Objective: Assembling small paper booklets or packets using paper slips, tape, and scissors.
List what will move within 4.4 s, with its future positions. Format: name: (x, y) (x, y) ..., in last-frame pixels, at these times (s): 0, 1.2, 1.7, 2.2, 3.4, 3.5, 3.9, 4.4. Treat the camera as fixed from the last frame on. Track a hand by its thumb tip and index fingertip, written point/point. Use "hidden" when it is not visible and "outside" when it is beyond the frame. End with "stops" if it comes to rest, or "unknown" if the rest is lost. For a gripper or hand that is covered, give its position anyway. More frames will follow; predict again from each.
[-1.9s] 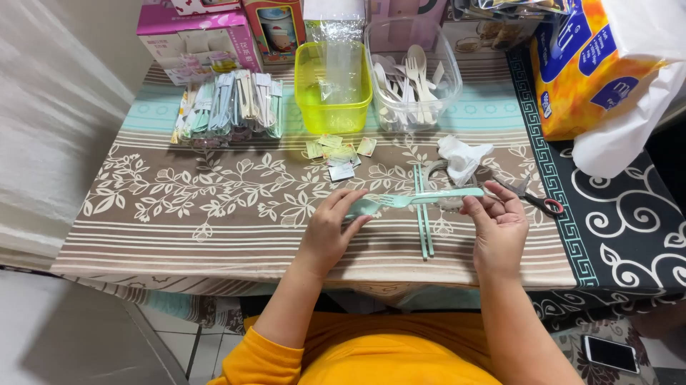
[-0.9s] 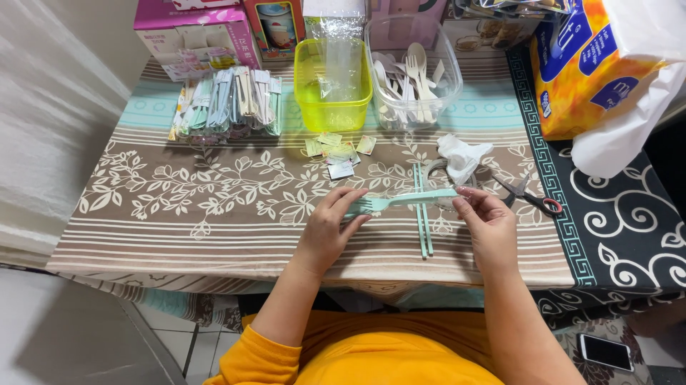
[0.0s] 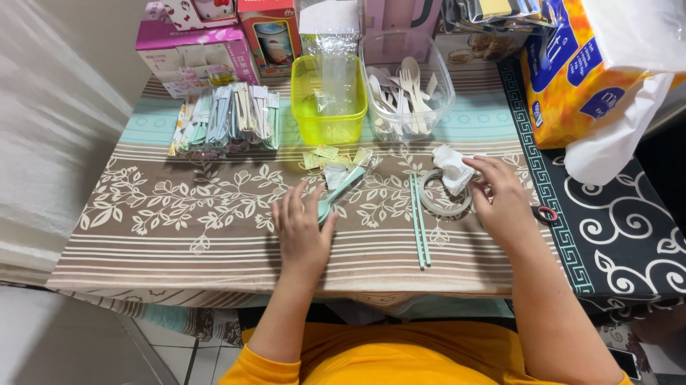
mint green chopstick: (417, 221) (401, 215) (420, 181) (443, 212) (442, 205) (441, 206) (448, 215) (427, 215)
crumpled white tissue: (452, 169) (458, 163) (405, 212) (466, 187) (479, 183) (472, 186) (475, 192) (417, 211)
left hand: (336, 214)/(321, 188) (400, 243)/(390, 244) (388, 224)/(387, 224) (407, 241)/(409, 234) (397, 234)/(402, 228) (394, 233)/(400, 229) (403, 238)/(407, 233) (402, 240)/(391, 206)
right hand: (471, 187)/(463, 163) (467, 177)/(470, 175) (418, 221)/(416, 223) (465, 195)/(491, 188) (467, 209)/(466, 191) (456, 213)/(456, 193) (468, 208)/(468, 201) (413, 227)/(414, 229)

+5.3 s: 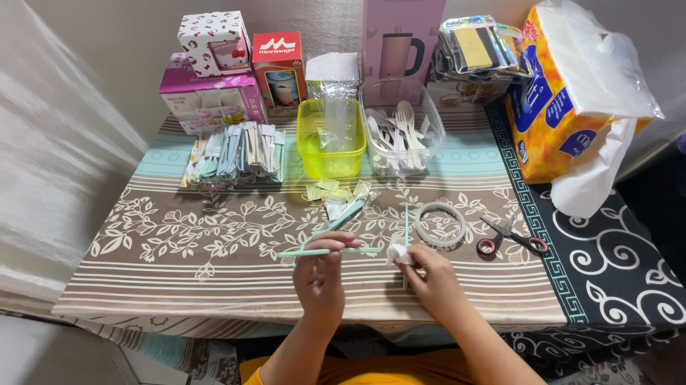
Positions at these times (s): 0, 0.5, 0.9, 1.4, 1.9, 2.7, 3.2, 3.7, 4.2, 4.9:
mint spoon and cutlery in clear plastic sleeve: (340, 220) (340, 220) (340, 220) (340, 220) (340, 220) (340, 220) (342, 216) (356, 211) stops
mint green chopstick: (327, 252) (405, 258) (401, 259) (442, 248) (386, 243) (406, 262) (415, 256) (420, 244) (480, 217) (438, 225)
crumpled white tissue: (400, 255) (434, 241) (420, 247) (452, 242) (388, 285) (434, 232) stops
left hand: (335, 253)/(342, 250) (391, 267)/(392, 261) (389, 267)/(389, 261) (391, 266)/(389, 261) (388, 265)/(397, 267) (394, 275)/(389, 274) (348, 231)/(332, 206) (349, 223)/(350, 202) (349, 227)/(352, 211) (344, 229)/(350, 213)
right hand: (399, 265)/(397, 256) (424, 251)/(420, 256) (409, 263)/(401, 254) (440, 249)/(433, 246) (376, 289)/(389, 309) (435, 245)/(421, 250) (442, 255)/(429, 260) (438, 241)/(426, 243) (506, 228)/(488, 218) (432, 250)/(419, 245)

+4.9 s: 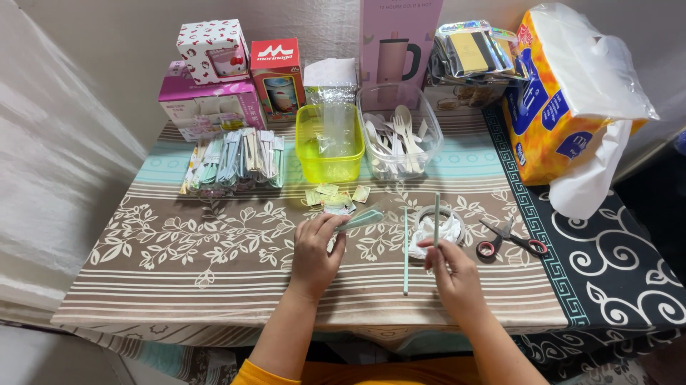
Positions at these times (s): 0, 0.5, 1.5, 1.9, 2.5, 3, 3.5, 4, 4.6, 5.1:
mint spoon and cutlery in clear plastic sleeve: (354, 221) (352, 219) (363, 232) (376, 222) (386, 223) (379, 221) (376, 220) stops
mint green chopstick: (436, 229) (448, 229) (433, 233) (427, 192) (419, 195) (401, 202) (387, 210) hidden hidden hidden
left hand: (343, 235)/(349, 219) (339, 232)/(344, 216) (354, 244)/(362, 230) (372, 242)/(372, 216) (379, 245)/(377, 224) (374, 240)/(372, 222) (369, 237)/(370, 220) (369, 238)/(368, 221) stops
right hand: (431, 254)/(419, 249) (468, 251)/(465, 244) (460, 244)/(466, 233) (465, 173)/(449, 177) (441, 176)/(457, 164) (423, 184)/(432, 173) (415, 192)/(413, 182) (403, 203)/(399, 190) (414, 195)/(412, 187) (410, 200)/(415, 183)

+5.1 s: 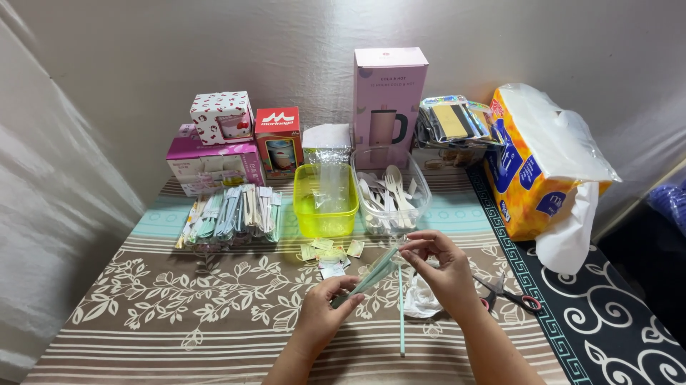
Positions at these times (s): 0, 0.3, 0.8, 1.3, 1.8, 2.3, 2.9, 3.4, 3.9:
mint green chopstick: (402, 309) (402, 309) (402, 309) (402, 309) (402, 309) (402, 309) (398, 306) (408, 284) (428, 270)
left hand: (364, 297)/(361, 281) (364, 295)/(363, 283) (367, 298)/(363, 278) (363, 296)/(360, 279) (362, 294)/(361, 276) (358, 291)/(355, 274) (356, 287)/(352, 271) (355, 287)/(351, 268) (359, 290)/(356, 271)
right hand: (404, 256)/(408, 240) (404, 255)/(407, 236) (406, 252)/(409, 235) (402, 256)/(406, 236) (405, 256)/(409, 237) (415, 268)/(415, 260) (405, 322)/(398, 322) (412, 290)/(407, 281) (438, 263)/(434, 253)

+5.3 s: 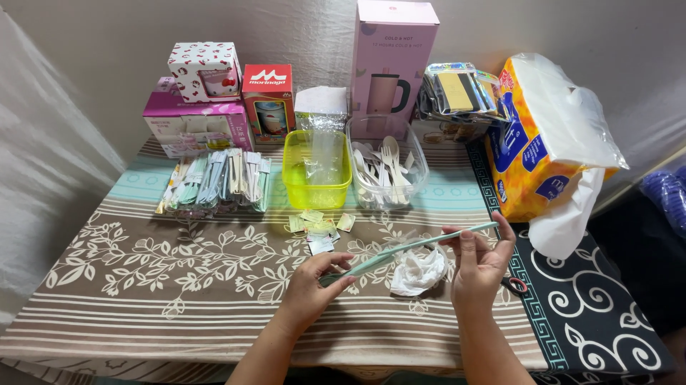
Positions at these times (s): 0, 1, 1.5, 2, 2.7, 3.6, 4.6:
mint spoon and cutlery in clear plastic sleeve: (364, 266) (370, 258) (369, 260) (372, 261) (372, 261) (383, 254) (373, 252)
mint green chopstick: (439, 237) (390, 256) hidden hidden hidden hidden hidden
left hand: (354, 280)/(354, 258) (360, 275)/(358, 253) (360, 275)/(357, 252) (359, 280)/(355, 256) (355, 281)/(354, 262) (361, 287)/(361, 262) (375, 252)/(367, 238)
right hand: (467, 234)/(493, 215) (415, 248)/(418, 223) (407, 254)/(406, 242) (417, 246)/(416, 236) (412, 246)/(413, 239) (425, 228)/(426, 225) (379, 253)/(382, 247)

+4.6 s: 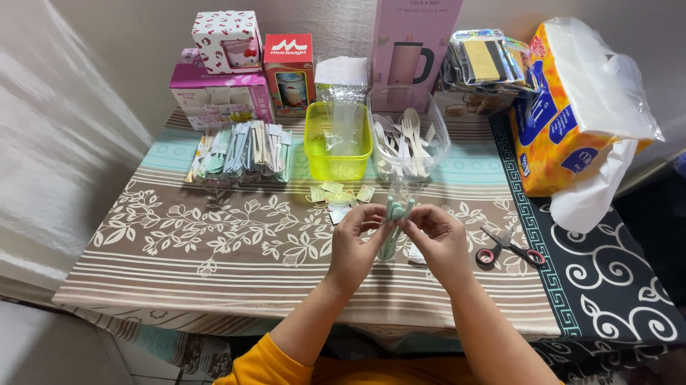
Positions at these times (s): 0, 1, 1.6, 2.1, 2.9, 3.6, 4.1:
mint spoon and cutlery in clear plastic sleeve: (393, 222) (381, 237) (358, 245) (349, 247) (349, 247) (365, 244) (367, 233)
crumpled white tissue: (417, 252) (432, 248) (424, 236) (424, 234) (424, 235) (427, 243) (427, 243)
small paper slip: hidden hidden hidden hidden (345, 188) (423, 216) (428, 213)
left hand: (396, 222)/(389, 208) (386, 230)/(390, 218) (352, 241)/(355, 225) (333, 192)/(320, 186) (345, 188)/(344, 186) (372, 233)/(363, 227) (371, 246)/(365, 228)
right hand: (400, 223)/(403, 217) (440, 252)/(436, 245) (426, 242)/(426, 226) (425, 245)/(423, 234) (427, 243)/(423, 234) (421, 225)/(428, 226) (433, 222)/(436, 215)

